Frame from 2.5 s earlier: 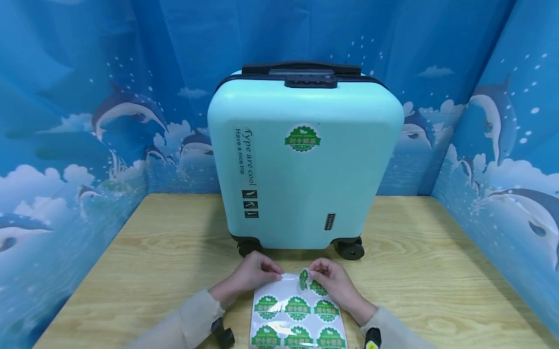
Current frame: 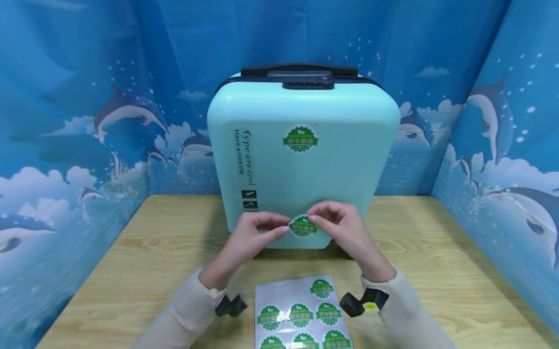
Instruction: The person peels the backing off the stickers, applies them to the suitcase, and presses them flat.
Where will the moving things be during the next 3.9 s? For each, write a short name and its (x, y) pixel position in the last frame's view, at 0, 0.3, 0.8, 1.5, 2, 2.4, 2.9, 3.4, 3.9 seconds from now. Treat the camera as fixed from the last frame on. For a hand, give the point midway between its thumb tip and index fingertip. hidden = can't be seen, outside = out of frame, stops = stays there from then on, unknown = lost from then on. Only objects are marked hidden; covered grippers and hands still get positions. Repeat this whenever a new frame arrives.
round green sticker: (303, 226) (301, 223) (300, 216) (295, 197) (297, 192) (298, 182) (298, 174) (298, 170) (298, 168)
left hand: (290, 226) (288, 222) (286, 217) (280, 199) (282, 193) (283, 183) (284, 176) (284, 171) (285, 170)
right hand: (307, 217) (305, 214) (307, 206) (310, 201) (311, 194) (311, 186) (312, 178) (312, 173) (311, 172)

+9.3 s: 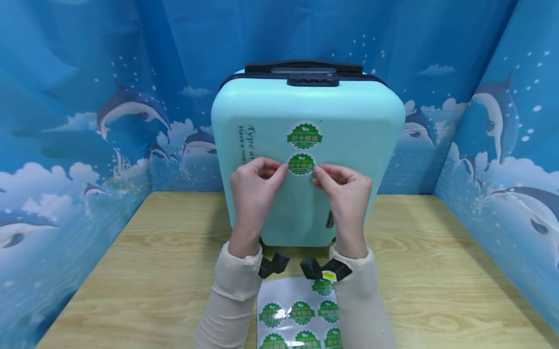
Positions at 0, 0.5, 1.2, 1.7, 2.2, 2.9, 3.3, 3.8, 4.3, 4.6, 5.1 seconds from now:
left hand: (285, 165) (287, 163) (296, 161) (301, 160) (306, 161) (311, 161) (318, 167) (319, 181) (319, 201) (319, 219) (318, 244)
right hand: (315, 166) (314, 165) (314, 167) (314, 169) (313, 170) (315, 172) (320, 178) (315, 201) (316, 227) (323, 240) (329, 252)

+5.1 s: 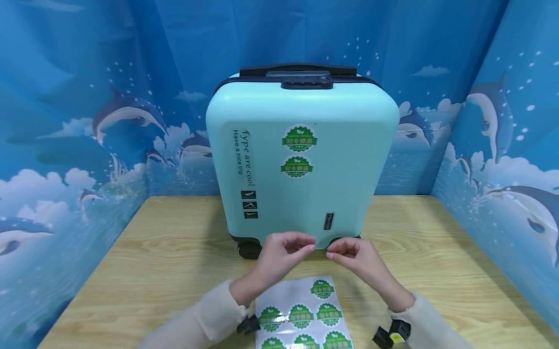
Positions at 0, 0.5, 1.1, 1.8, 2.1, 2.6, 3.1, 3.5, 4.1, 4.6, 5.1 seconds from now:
left hand: (315, 246) (317, 263) (314, 272) (311, 280) stops
right hand: (327, 254) (325, 266) (325, 276) (324, 283) (324, 281) stops

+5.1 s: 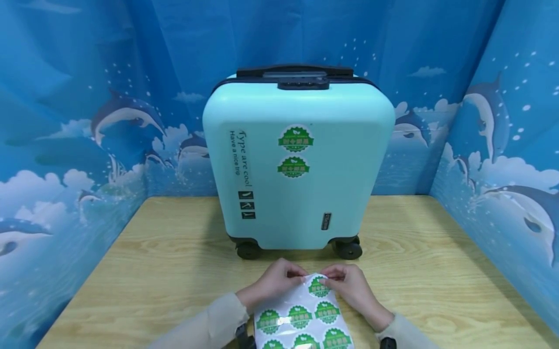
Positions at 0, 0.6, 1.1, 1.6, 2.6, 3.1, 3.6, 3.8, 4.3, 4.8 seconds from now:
round green sticker: (320, 286) (319, 286) (318, 286) (318, 286) (320, 289) (323, 292) (323, 290) (324, 287) (331, 277) (328, 278)
white sheet of green stickers: (300, 316) (298, 315) (296, 315) (294, 314) (294, 314) (293, 315) (292, 314) (295, 312) (288, 316) (294, 313)
right hand: (319, 278) (322, 278) (322, 279) (322, 280) (324, 286) (326, 288) (328, 286) (329, 283) (338, 273) (334, 271)

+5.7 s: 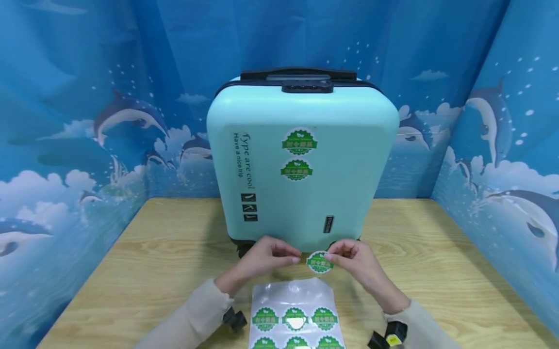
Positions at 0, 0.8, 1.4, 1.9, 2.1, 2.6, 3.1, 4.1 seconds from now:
round green sticker: (320, 262) (306, 241) (303, 234) (301, 227) (301, 225) (295, 216) (295, 210) (295, 200)
left hand: (299, 259) (297, 244) (292, 233) (289, 227) (289, 225) (282, 217) (282, 212) (283, 201)
right hand: (325, 256) (313, 237) (311, 228) (310, 220) (310, 219) (313, 216) (309, 213) (307, 202)

